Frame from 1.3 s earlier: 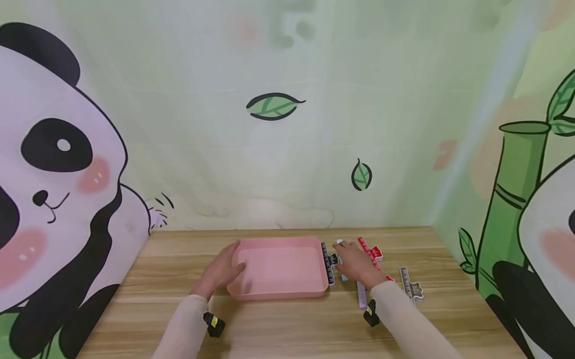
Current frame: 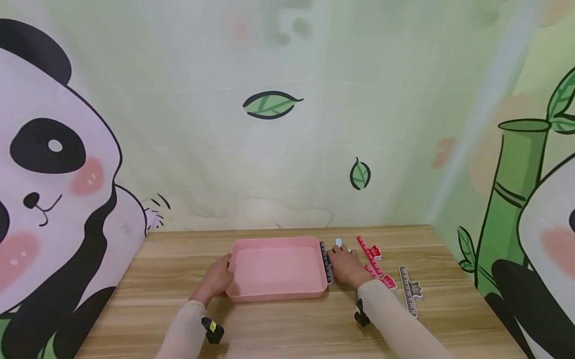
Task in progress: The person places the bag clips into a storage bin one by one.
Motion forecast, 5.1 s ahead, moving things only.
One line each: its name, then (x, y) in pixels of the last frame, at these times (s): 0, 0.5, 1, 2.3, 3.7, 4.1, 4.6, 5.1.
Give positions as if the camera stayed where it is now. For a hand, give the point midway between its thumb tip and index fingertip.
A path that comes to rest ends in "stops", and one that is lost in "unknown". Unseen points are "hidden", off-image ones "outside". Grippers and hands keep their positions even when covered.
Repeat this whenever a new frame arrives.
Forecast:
black bag clip: (326, 262) (326, 261) (333, 253) (295, 247) (255, 265) (251, 271) (247, 275) (247, 275)
right hand: (323, 253) (323, 250) (329, 243) (295, 239) (258, 254) (254, 260) (251, 265) (250, 265)

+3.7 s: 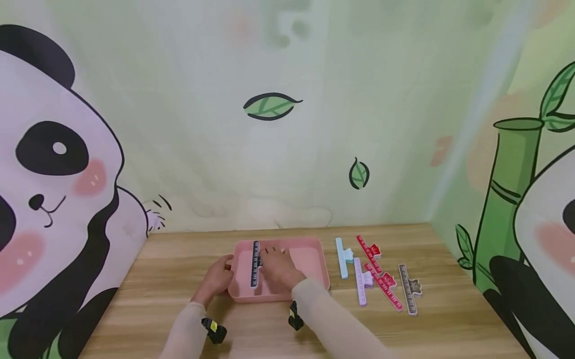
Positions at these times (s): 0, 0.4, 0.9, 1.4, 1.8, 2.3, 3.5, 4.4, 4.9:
black bag clip: (256, 264) (252, 271) (249, 274) stops
right hand: (260, 253) (255, 260) (252, 265) (251, 264) (252, 260) (264, 253) (312, 238) (335, 245) (339, 248)

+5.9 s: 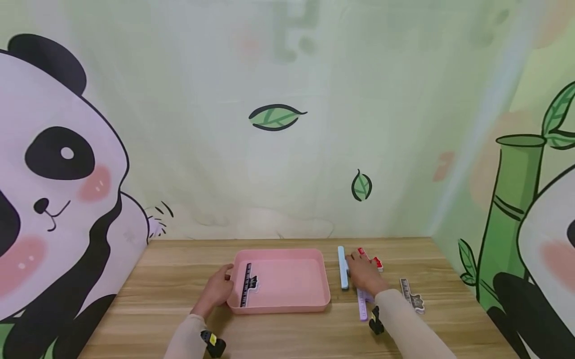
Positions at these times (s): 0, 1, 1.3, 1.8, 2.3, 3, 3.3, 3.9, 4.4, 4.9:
light blue bag clip: (343, 267) (334, 258) (325, 257) (309, 260) (290, 268) (274, 278) (270, 280) (264, 282) stops
right hand: (340, 257) (330, 249) (323, 250) (307, 251) (290, 258) (276, 266) (273, 269) (267, 271) (264, 271) (274, 265)

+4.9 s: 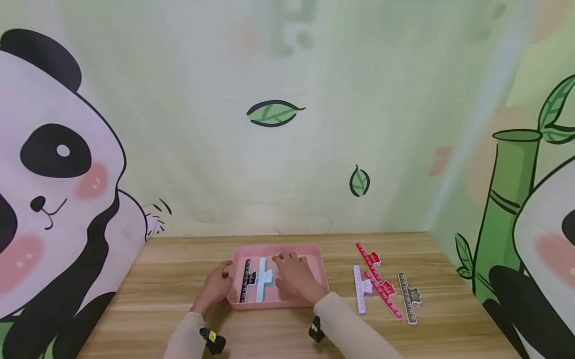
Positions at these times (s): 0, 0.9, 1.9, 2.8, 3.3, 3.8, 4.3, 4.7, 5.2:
lavender bag clip: (360, 289) (360, 289) (360, 289) (356, 287) (359, 288) (357, 287) (354, 285) (351, 279) (345, 269)
right hand: (273, 261) (302, 253) (336, 260) (356, 275) (356, 277) (354, 277) (350, 277) (346, 272) (337, 262)

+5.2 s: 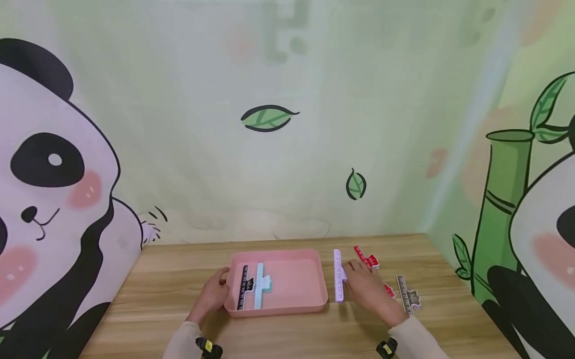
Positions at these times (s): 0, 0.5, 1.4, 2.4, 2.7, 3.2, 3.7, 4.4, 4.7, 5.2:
lavender bag clip: (339, 275) (325, 268) (304, 270) (281, 281) (278, 282) stops
right hand: (335, 266) (323, 258) (302, 260) (280, 269) (278, 271) (276, 273) (275, 272) (285, 270) (291, 267) (313, 263)

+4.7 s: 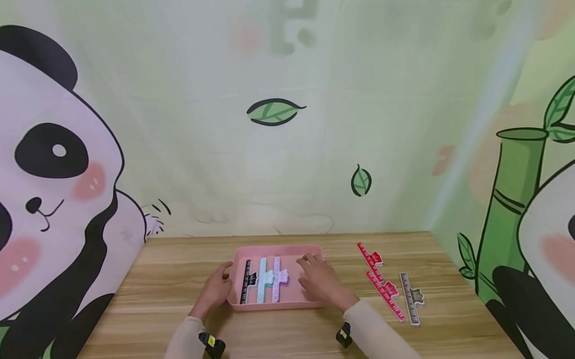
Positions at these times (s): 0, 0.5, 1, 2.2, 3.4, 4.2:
right hand: (294, 263) (316, 259) (344, 266) (382, 281) (374, 280) (371, 277)

